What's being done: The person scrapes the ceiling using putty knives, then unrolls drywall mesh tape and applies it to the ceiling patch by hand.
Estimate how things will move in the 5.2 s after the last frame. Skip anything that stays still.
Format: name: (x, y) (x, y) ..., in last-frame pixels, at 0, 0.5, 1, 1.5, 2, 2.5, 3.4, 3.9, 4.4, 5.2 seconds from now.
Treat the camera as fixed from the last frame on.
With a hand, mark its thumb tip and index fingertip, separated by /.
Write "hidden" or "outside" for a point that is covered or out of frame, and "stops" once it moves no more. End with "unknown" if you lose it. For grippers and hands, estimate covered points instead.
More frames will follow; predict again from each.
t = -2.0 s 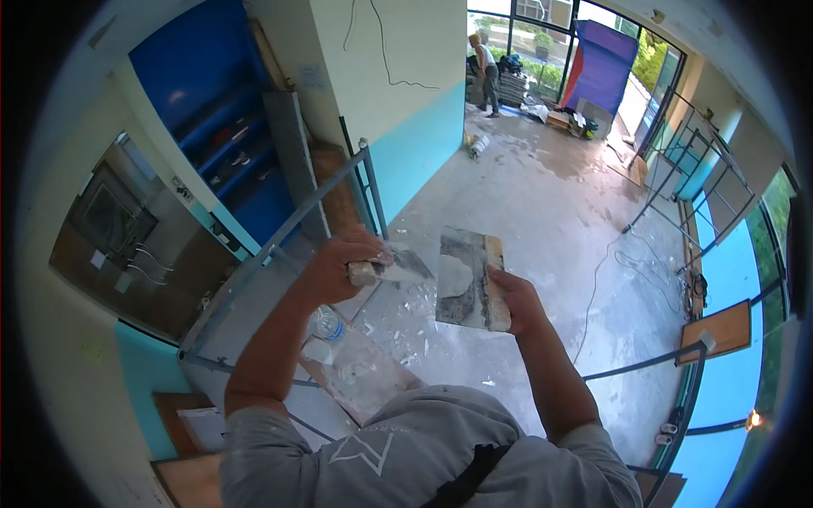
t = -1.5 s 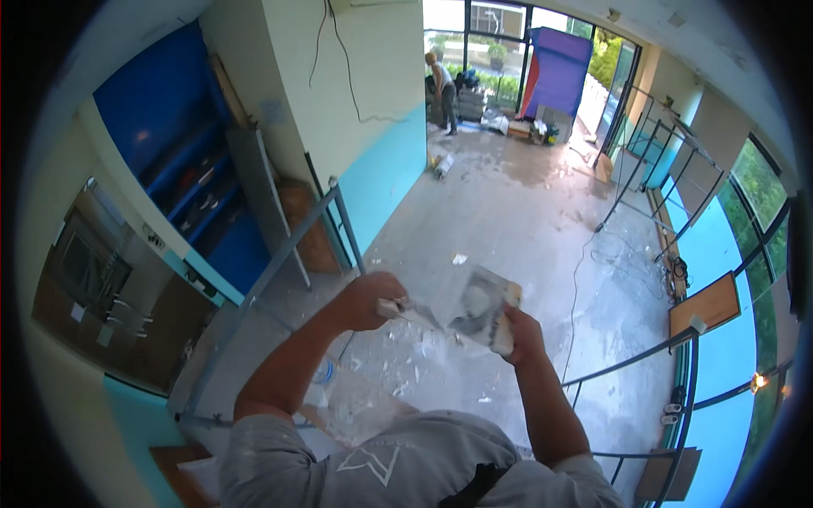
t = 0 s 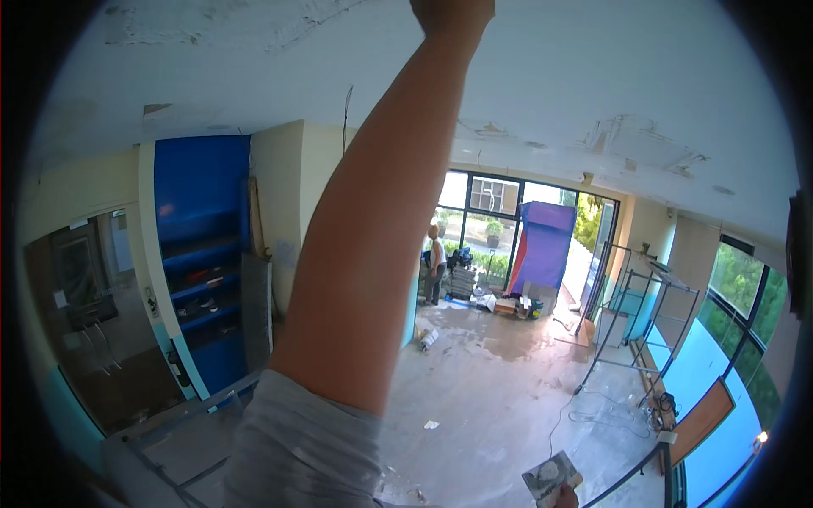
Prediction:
smaller putty knife with wooden grip: hidden (470, 384) (460, 398) outside (337, 45) (461, 197) (402, 448) (359, 442) outside hidden
wider putty knife with wooden grip: (551, 479) (506, 436) (532, 420) (535, 420) (547, 434) (537, 426) (461, 443) (450, 413) (456, 410) (504, 416)
left hand: outside (451, 395)/(468, 385) (450, 410)/(454, 397) outside outside (468, 254)/(439, 223) (389, 471)/(402, 452) (342, 453)/(355, 443) unknown
right hand: (569, 483)/(559, 478) (528, 431)/(512, 430) (552, 420)/(536, 413) (551, 420)/(540, 412) (563, 435)/(552, 427) (557, 421)/(538, 415) (480, 430)/(464, 433) (470, 405)/(454, 405) (475, 407)/(458, 402) (519, 413)/(503, 408)

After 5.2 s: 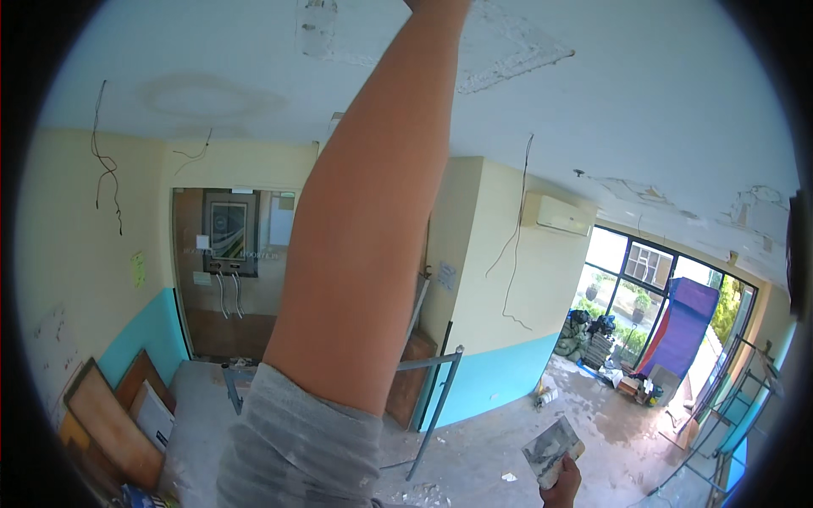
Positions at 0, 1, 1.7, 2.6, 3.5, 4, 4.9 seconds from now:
smaller putty knife with wooden grip: hidden (477, 459) (469, 475) (436, 360) (466, 159) (478, 101) hidden
wider putty knife with wooden grip: (554, 451) (521, 462) (548, 450) (485, 467) hidden hidden hidden
left hand: outside (454, 474)/(475, 460) (450, 461)/(468, 464) (417, 350)/(430, 348) (454, 161)/(459, 155) (457, 99)/(463, 98) (449, 77)/(454, 77)
right hand: (567, 453)/(558, 444) (535, 463)/(524, 456) (548, 471)/(560, 461) (483, 483)/(491, 473) outside outside outside

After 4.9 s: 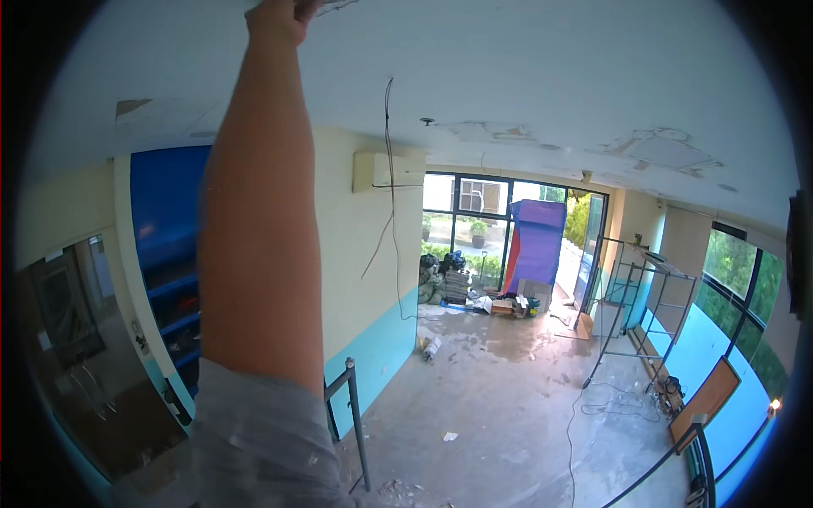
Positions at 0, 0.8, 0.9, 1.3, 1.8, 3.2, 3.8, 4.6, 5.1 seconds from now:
smaller putty knife with wooden grip: hidden (493, 398) (503, 437) (504, 445) (463, 461) hidden (577, 402) (480, 470) (461, 429)
wider putty knife with wooden grip: hidden (536, 418) (542, 422) (546, 436) (568, 415) hidden (604, 457) (530, 479) (561, 403)
left hand: outside (487, 417)/(490, 402) (499, 445)/(507, 427) (485, 467)/(502, 446) (447, 454)/(457, 454) outside (566, 423)/(564, 403) (475, 450)/(480, 449) (448, 454)/(470, 445)
right hand: outside (561, 417)/(544, 411) (562, 419)/(544, 413) (561, 432)/(544, 427) (576, 434)/(577, 422) outside (622, 461)/(608, 455) (554, 464)/(532, 469) (570, 415)/(569, 401)

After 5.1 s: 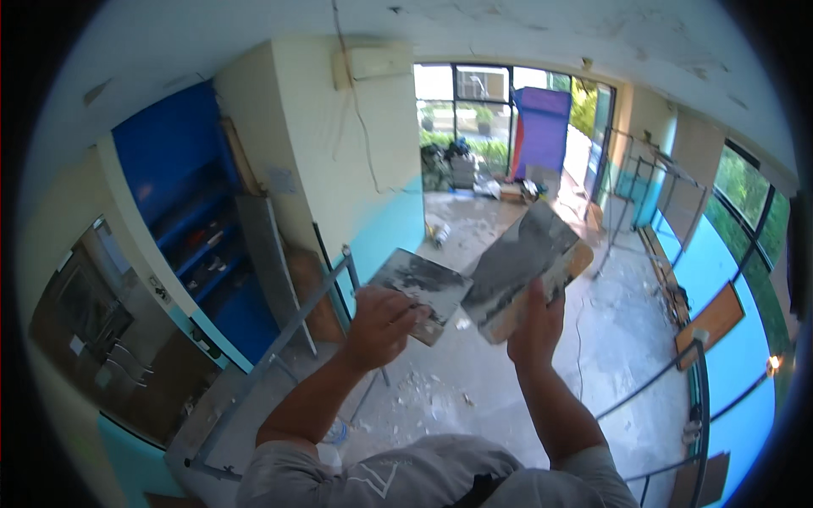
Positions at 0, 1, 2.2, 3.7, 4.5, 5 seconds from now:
smaller putty knife with wooden grip: (414, 293) hidden (426, 356) (345, 409) outside outside
wider putty knife with wooden grip: (527, 271) (554, 332) (511, 356) (407, 396) (529, 414) (481, 436)
right hand: (535, 284)/(538, 270) (557, 340)/(567, 331) (534, 348)/(522, 341) (397, 406)/(404, 395) (529, 411)/(528, 412) (480, 427)/(479, 429)

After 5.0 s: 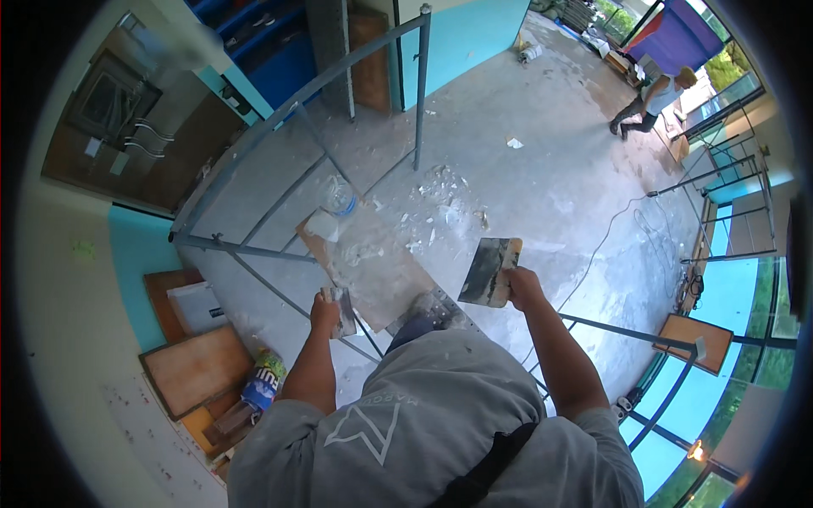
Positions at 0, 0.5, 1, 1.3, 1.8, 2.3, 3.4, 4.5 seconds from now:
smaller putty knife with wooden grip: (340, 312) (331, 365) (333, 385) (326, 300) (431, 242) (637, 381) (623, 441) (629, 407)
wider putty knife with wooden grip: (490, 272) (421, 293) (390, 283) stops
roll of white drywall mesh tape: (700, 347) (700, 347) (700, 347) (700, 347) (700, 347) (700, 347) (696, 344) (630, 340)
left hand: (337, 300)/(323, 292) (326, 355)/(312, 351) (329, 375)/(318, 371) (317, 288)/(317, 278) (427, 219)/(426, 219) (623, 378)/(627, 378) (691, 338)/(698, 333) (613, 348)/(624, 324)
right hand: (502, 269)/(499, 269) (433, 295)/(433, 295) (522, 321)/(524, 322) (515, 343)/(514, 345) (534, 403)/(528, 404) (616, 388)/(618, 385) (624, 450)/(622, 447) (653, 404)/(641, 399)

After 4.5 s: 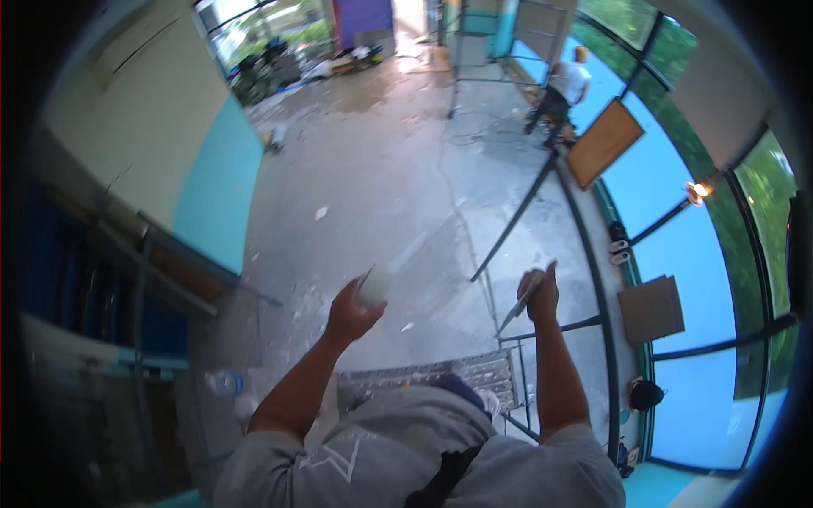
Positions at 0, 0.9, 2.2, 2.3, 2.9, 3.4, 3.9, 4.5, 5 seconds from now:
smaller putty knife with wooden grip: (522, 301) (297, 367) (116, 204) (66, 172) hidden hidden hidden hidden hidden
roll of white drywall mesh tape: (372, 287) (228, 340) (84, 328) (60, 313) hidden hidden hidden hidden hidden
left hand: (385, 304)/(370, 277) (255, 358)/(235, 332) (128, 346)/(101, 321) (96, 328)/(75, 303) unknown
right hand: (545, 266)/(526, 279) (249, 330)/(259, 322) (84, 170)/(92, 160) unknown

